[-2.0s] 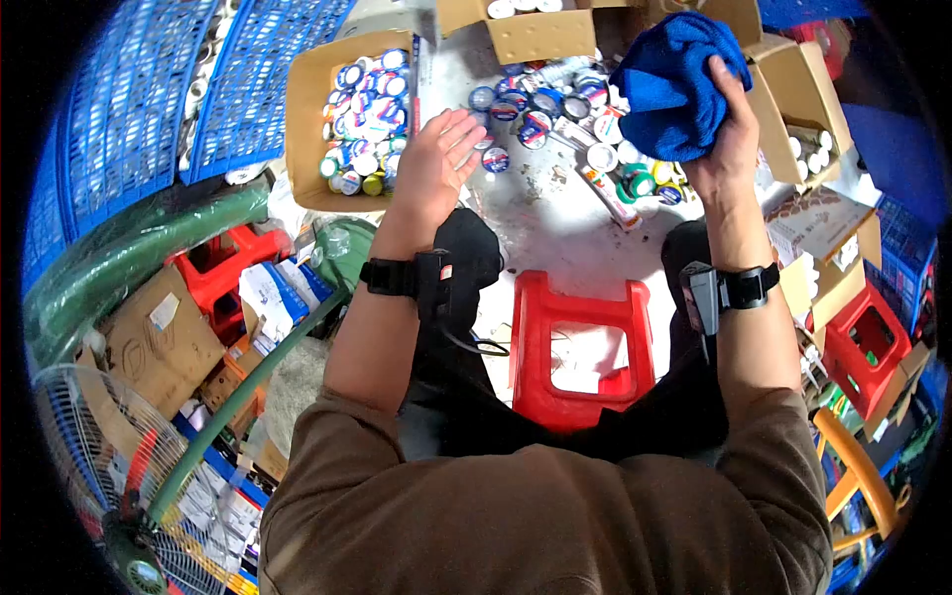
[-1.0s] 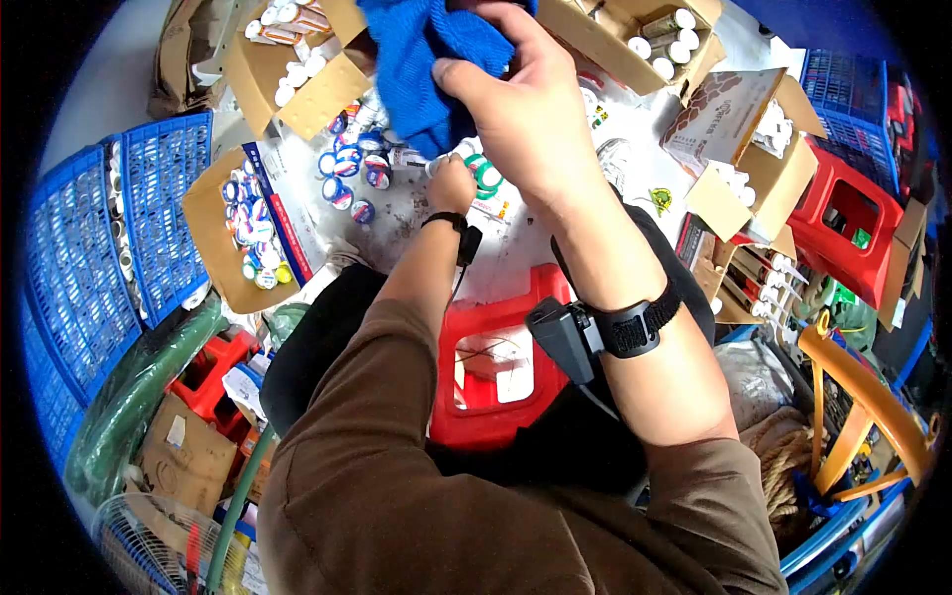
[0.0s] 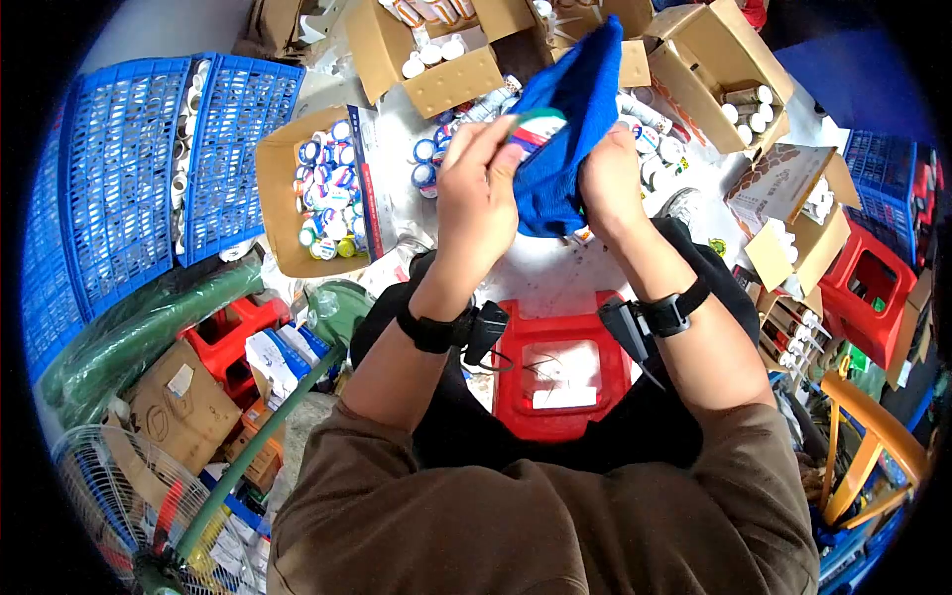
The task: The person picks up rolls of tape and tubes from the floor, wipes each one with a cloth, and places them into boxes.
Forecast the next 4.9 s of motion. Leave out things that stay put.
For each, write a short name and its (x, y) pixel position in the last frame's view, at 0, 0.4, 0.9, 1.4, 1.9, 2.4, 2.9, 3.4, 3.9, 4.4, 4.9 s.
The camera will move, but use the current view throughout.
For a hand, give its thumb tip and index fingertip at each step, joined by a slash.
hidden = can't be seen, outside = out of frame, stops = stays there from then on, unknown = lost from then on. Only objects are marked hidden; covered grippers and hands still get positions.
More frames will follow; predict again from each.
blue cloth: (570, 134) (555, 132) (532, 140) (509, 141) (504, 194) (543, 167) (626, 91) (686, 82) (573, 147) (556, 148) (537, 136)
green-rimmed tape roll: (535, 132) (515, 108) (483, 136) (412, 162) (362, 184) hidden hidden hidden hidden hidden hidden
white tape roll: (536, 180) (536, 180) (536, 180) (536, 180) (536, 180) (536, 180) (536, 180) (540, 180) (537, 183) (530, 190) (512, 160)
left hand: (520, 151)/(516, 120) (512, 143)/(503, 102) (523, 154)/(494, 110) (503, 158)/(492, 109) (385, 157)/(388, 159) (389, 175)/(389, 170) (506, 173)/(497, 174) (561, 188)/(530, 170) (537, 139)/(564, 130) (510, 165)/(541, 173) (499, 122)/(516, 145)
right hand: (573, 111)/(551, 115) (548, 110)/(540, 111) (522, 128)/(512, 124) (486, 148)/(486, 121) (500, 182)/(515, 152) (553, 155)/(568, 129) (688, 62)/(668, 48) (701, 100)/(713, 46) (597, 179)/(577, 146) (540, 137)/(548, 120) (510, 127)/(536, 112)

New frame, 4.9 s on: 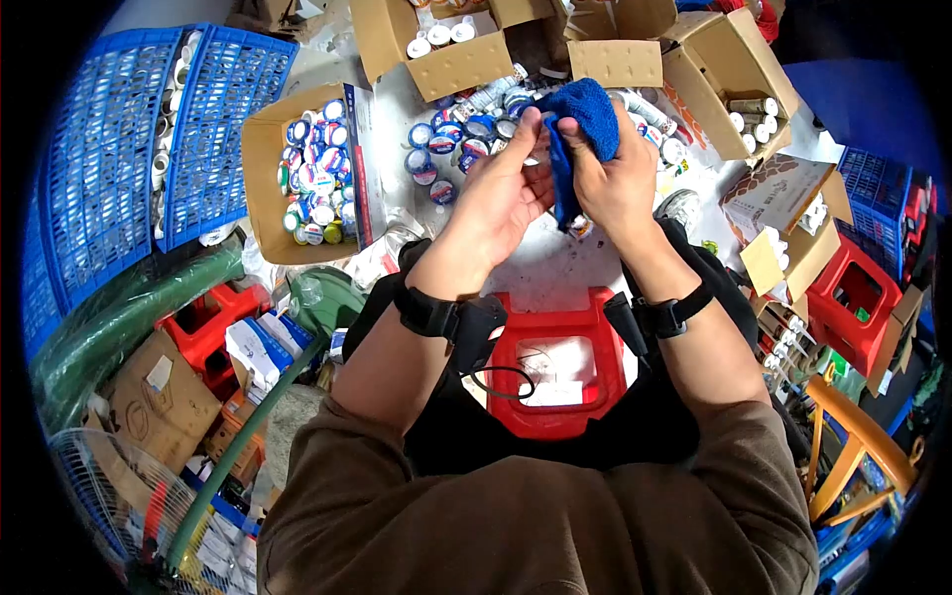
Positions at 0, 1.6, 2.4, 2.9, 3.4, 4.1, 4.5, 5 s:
blue cloth: (577, 134) (505, 134) (721, 105) (763, 133) (757, 139) (578, 190) (575, 166) (539, 144)
white tape roll: (541, 155) (274, 160) hidden hidden hidden hidden hidden hidden
white tape roll: (547, 143) (547, 143) (547, 143) (555, 107) (555, 122) hidden hidden (497, 118)
left hand: (532, 114)/(547, 140) (292, 186)/(315, 184) (498, 157)/(492, 153) (544, 114)/(543, 90) (550, 130)/(543, 108) (567, 207)/(544, 136) (589, 190)/(567, 95) (504, 112)/(500, 72)
right hand: (551, 121)/(575, 108) (554, 84)/(508, 88) (754, 85)/(724, 32) (788, 134)/(754, 94) (799, 146)/(764, 99) (570, 190)/(568, 125) (589, 101)/(566, 109) (556, 81)/(532, 105)

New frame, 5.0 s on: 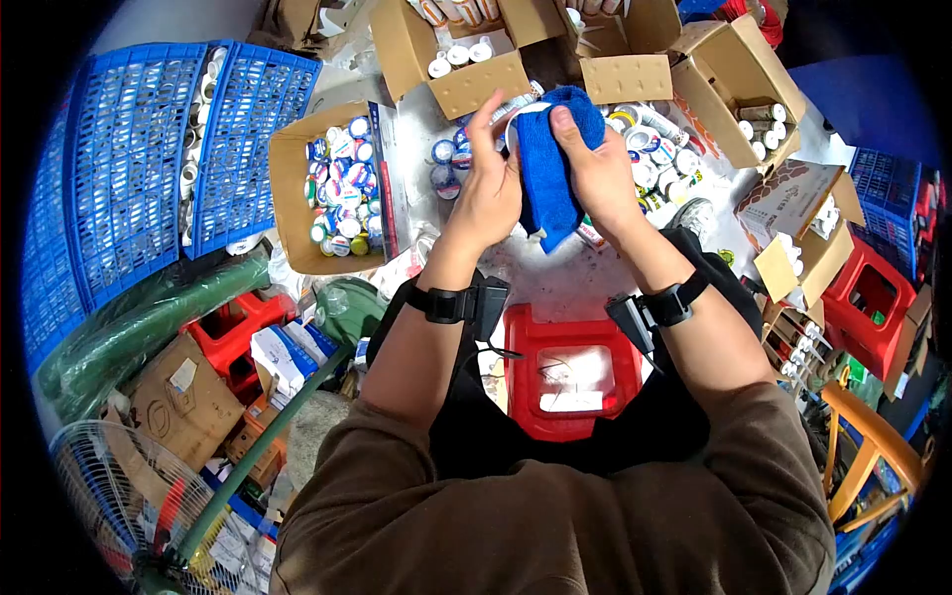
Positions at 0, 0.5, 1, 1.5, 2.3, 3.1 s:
blue cloth: (553, 161) (542, 183) (553, 144) (611, 97) (623, 113) (563, 220)
white tape roll: (513, 138) (505, 159) (305, 209) hidden hidden hidden
blue-rimmed tape roll: (464, 204) (464, 204) (464, 204) (464, 204) (496, 146) (517, 163)
left hand: (520, 132)/(516, 95) (517, 164)/(513, 150) (316, 197)/(329, 199) (458, 183)/(446, 176) (488, 146)/(477, 146) (518, 171)/(519, 135)
right hand: (566, 103)/(546, 124) (538, 117)/(527, 149) (599, 99)/(539, 96) (695, 102)/(626, 58) (682, 118)/(640, 86) (576, 141)/(522, 158)

